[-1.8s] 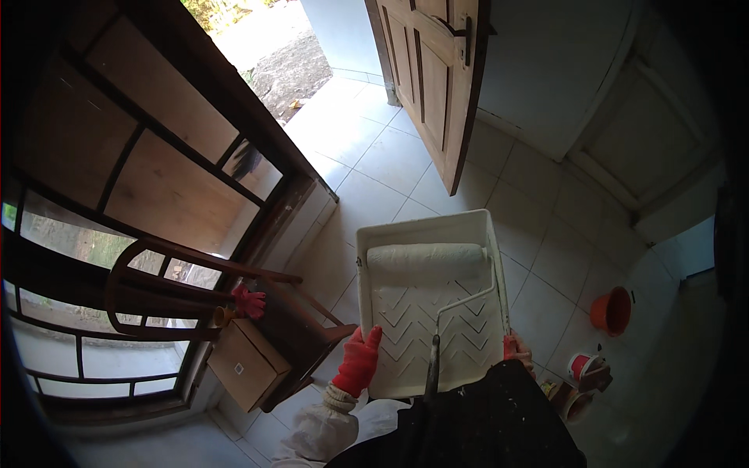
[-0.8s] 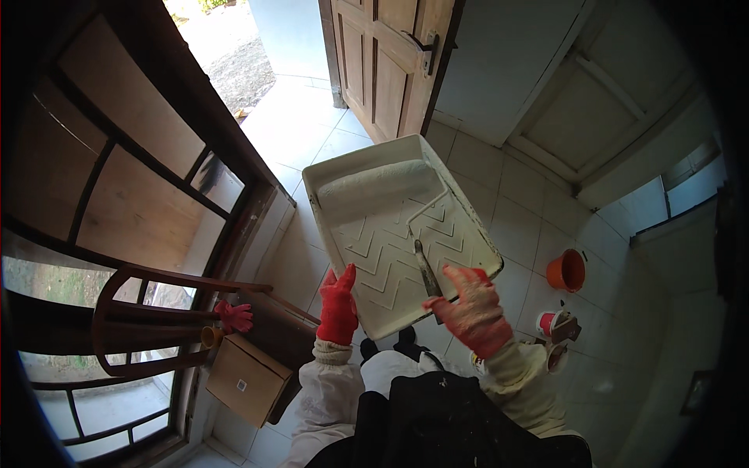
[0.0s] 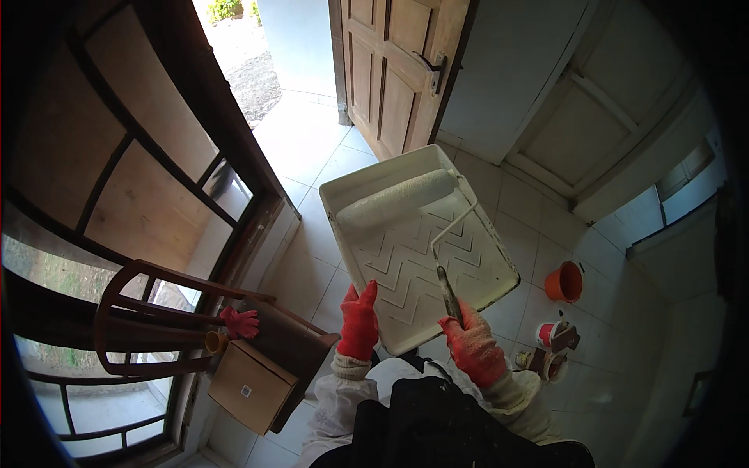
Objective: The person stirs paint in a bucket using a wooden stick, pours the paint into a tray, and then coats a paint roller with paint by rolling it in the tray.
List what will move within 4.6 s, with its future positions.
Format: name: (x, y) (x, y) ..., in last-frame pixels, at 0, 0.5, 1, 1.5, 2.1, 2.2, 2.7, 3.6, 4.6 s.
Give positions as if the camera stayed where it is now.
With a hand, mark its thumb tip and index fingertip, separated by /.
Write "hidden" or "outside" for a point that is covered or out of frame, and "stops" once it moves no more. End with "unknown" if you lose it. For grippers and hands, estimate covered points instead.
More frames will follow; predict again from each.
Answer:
white paint tray: (415, 246) (414, 249) (418, 260) (412, 258) (405, 261) (409, 262) (408, 267) (346, 130) (226, 59)
paint roller: (397, 201) (443, 175) (459, 162) (404, 191) (453, 169) (448, 165) (400, 206) (346, 87) (214, 41)
left hand: (373, 283)/(374, 273) (367, 286)/(367, 277) (368, 295)/(371, 285) (365, 298)/(367, 288) (360, 300)/(363, 291) (362, 300)/(364, 291) (361, 308)/(363, 300) (312, 152)/(317, 155) (214, 76)/(213, 76)
right hand: (444, 317)/(446, 308) (482, 308)/(496, 283) (481, 294)/(501, 270) (455, 323)/(468, 295) (487, 292)/(498, 266) (482, 290)/(494, 263) (465, 317)/(470, 290) (392, 139)/(396, 130) (249, 42)/(251, 42)

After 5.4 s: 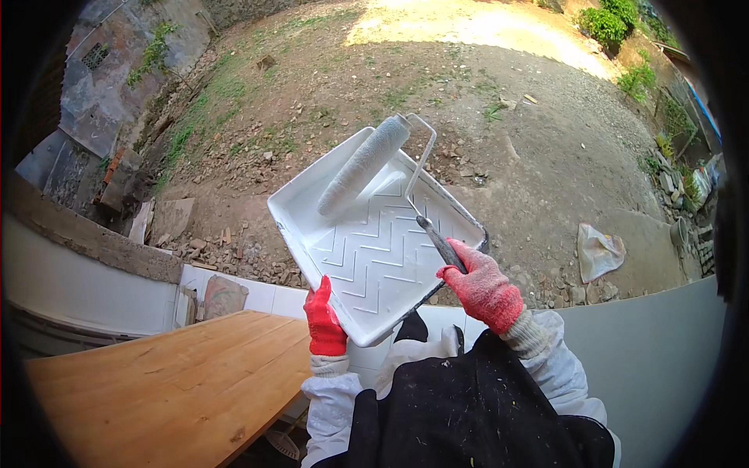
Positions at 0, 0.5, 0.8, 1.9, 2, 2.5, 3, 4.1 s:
white paint tray: (373, 236) (340, 202) (333, 199) (356, 189) (356, 192) (360, 189) (370, 183) (364, 119)
paint roller: (364, 165) (310, 152) (317, 137) (308, 135) (313, 139) (370, 105) (386, 89) (332, 93)
left hand: (324, 279)/(332, 273) (308, 246)/(309, 242) (299, 239)/(305, 236) (315, 226)/(324, 222) (313, 225)/(323, 222) (315, 218)/(325, 214) (330, 215)/(333, 211) (348, 145)/(349, 146)
right hand: (442, 268)/(448, 241) (382, 235)/(390, 208) (385, 222)/(395, 195) (382, 213)/(389, 189) (387, 217)/(393, 193) (426, 196)/(438, 170) (430, 175)/(444, 152) (399, 110)/(397, 100)

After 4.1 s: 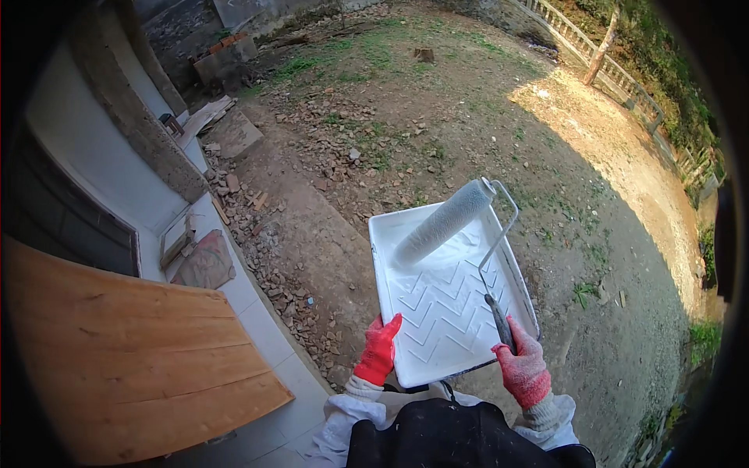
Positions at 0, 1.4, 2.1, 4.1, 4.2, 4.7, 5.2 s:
white paint tray: (451, 292) (353, 324) (314, 299) (251, 175) (246, 155) (239, 107) (225, 92)
paint roller: (444, 222) (311, 261) (290, 219) (243, 112) (240, 97) (215, 82) (213, 71)
left hand: (399, 318)/(403, 309) (330, 364)/(332, 355) (304, 342)/(307, 335) (230, 207)/(236, 209) (226, 180)/(232, 182) (220, 122)/(224, 125) (211, 103)/(214, 106)
right hand: (494, 348)/(507, 318) (422, 338)/(417, 306) (400, 268)/(390, 240) (285, 146)/(291, 131) (276, 125)/(282, 113) (244, 92)/(248, 88) (232, 75)/(235, 72)

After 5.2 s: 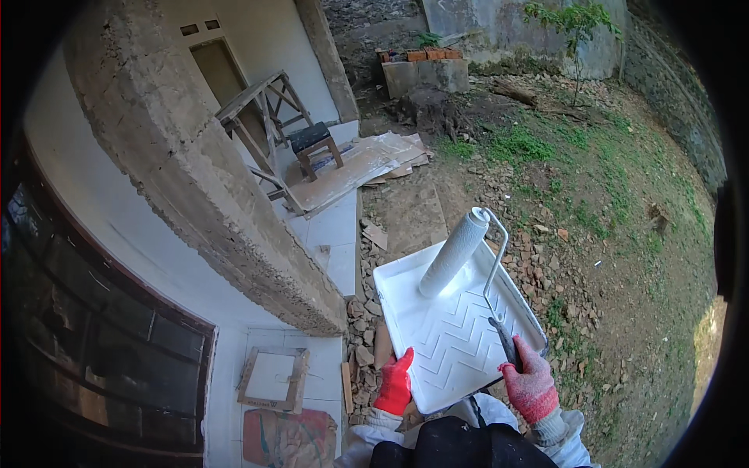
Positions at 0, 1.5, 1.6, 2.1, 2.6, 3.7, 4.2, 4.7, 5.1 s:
white paint tray: (455, 325) (350, 101) (344, 97) (304, 86) (272, 80) (254, 82) (261, 77) (258, 73) (255, 66)
paint roller: (454, 253) (338, 75) (331, 73) (299, 63) (271, 62) (252, 68) (258, 65) (253, 57) (251, 52)
left hand: (411, 353)/(414, 347) (336, 108)/(339, 111) (329, 103)/(331, 106) (293, 86)/(295, 90) (263, 80)/(264, 84) (244, 84)/(247, 86) (252, 81)/(255, 83) (249, 77)/(253, 78) (246, 70)/(252, 70)
right hand: (503, 365)/(516, 338) (370, 85)/(371, 84) (361, 83)/(362, 81) (321, 71)/(320, 71) (284, 64)/(286, 68) (264, 70)/(266, 70) (271, 68)/(272, 68) (266, 58)/(267, 58) (264, 52)/(264, 53)

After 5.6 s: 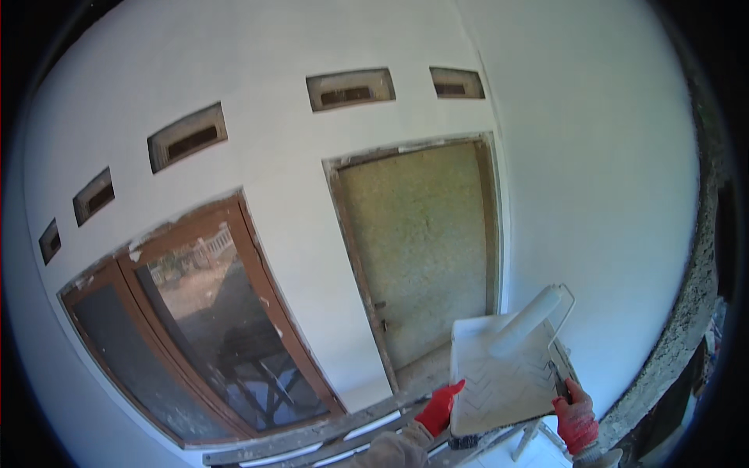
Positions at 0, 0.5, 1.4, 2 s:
white paint tray: (507, 374) (514, 372) (451, 398) (449, 410)
paint roller: (525, 322) (535, 325) (439, 368) (438, 386)
left hand: (467, 381)/(479, 382) (471, 388)/(479, 387) (408, 421)/(412, 419) (412, 431)/(414, 426)
right hand: (559, 400)/(571, 379) (575, 399)/(579, 382) (470, 432)/(472, 424) (462, 443)/(465, 433)

